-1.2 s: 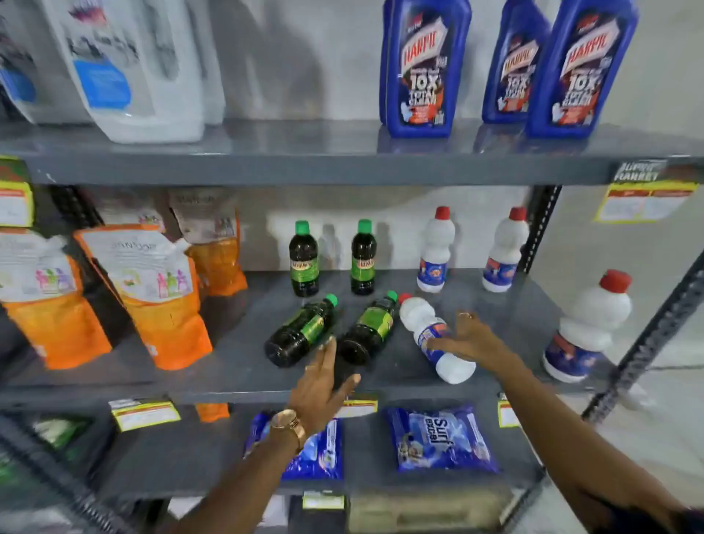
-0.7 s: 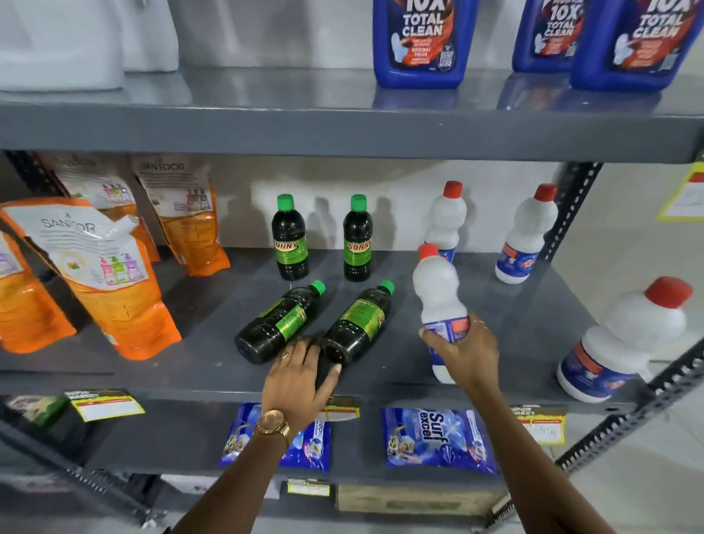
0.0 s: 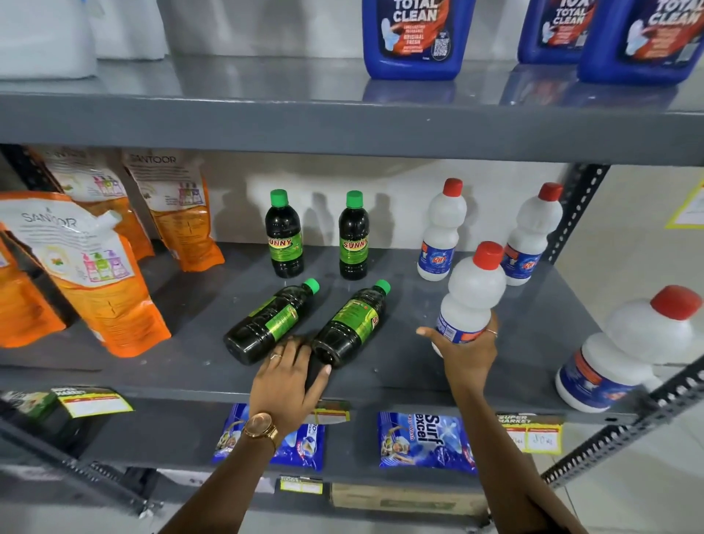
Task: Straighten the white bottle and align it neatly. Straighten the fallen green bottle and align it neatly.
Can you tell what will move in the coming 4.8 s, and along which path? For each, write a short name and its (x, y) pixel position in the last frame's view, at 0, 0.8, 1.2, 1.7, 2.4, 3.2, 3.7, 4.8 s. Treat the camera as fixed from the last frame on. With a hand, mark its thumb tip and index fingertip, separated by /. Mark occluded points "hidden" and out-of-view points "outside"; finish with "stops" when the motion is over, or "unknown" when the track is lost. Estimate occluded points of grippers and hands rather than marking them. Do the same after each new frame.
white bottle with red cap: (470, 299) (459, 297) (459, 296) (481, 341) stops
dark green Sunny bottle: (351, 324) (351, 324) (351, 324) (351, 324) (351, 324) (362, 296) (359, 293) (369, 344)
left hand: (325, 366)/(308, 357) (324, 366)/(307, 358) (325, 366)/(307, 359) (324, 368)/(304, 360) (275, 371)/(267, 336) (221, 343)/(221, 323) (226, 344)/(225, 318) (225, 346)/(226, 318)
right hand: (423, 325)/(475, 304) (429, 339)/(464, 314) (426, 340)/(460, 318) (440, 392)/(477, 363) (348, 441)/(367, 418) (322, 310)/(372, 299) (318, 321)/(365, 304) (329, 374)/(396, 356)

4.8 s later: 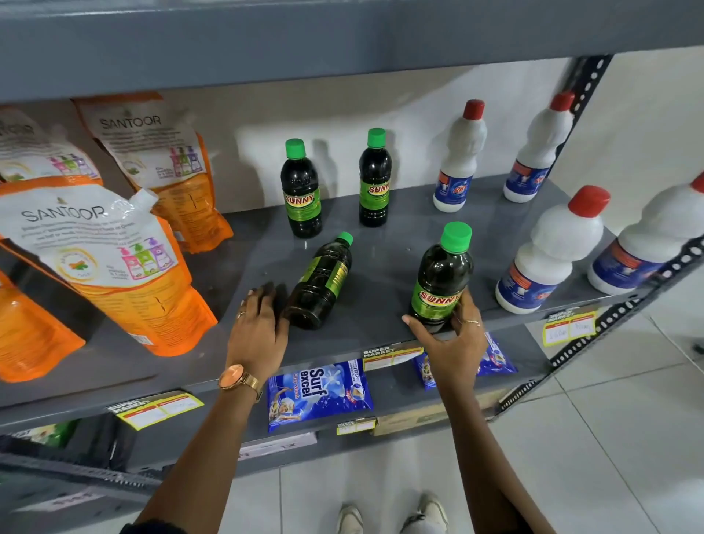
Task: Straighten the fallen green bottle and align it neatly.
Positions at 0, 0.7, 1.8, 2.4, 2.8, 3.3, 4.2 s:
dark green Sunny bottle: (320, 282) (327, 274) (316, 257) (315, 298) (312, 301) (312, 300) (332, 307)
left hand: (280, 318)/(269, 291) (270, 315)/(274, 295) (268, 311)/(264, 287) (268, 313)/(264, 290) (335, 364)/(307, 304) (340, 357)/(314, 318) (460, 370)/(388, 327)
right hand: (407, 318)/(463, 286) (306, 270)/(328, 280) (279, 298)/(328, 263) (303, 353)/(324, 312) (405, 339)/(459, 309) (420, 337)/(436, 297) (511, 324)/(529, 286)

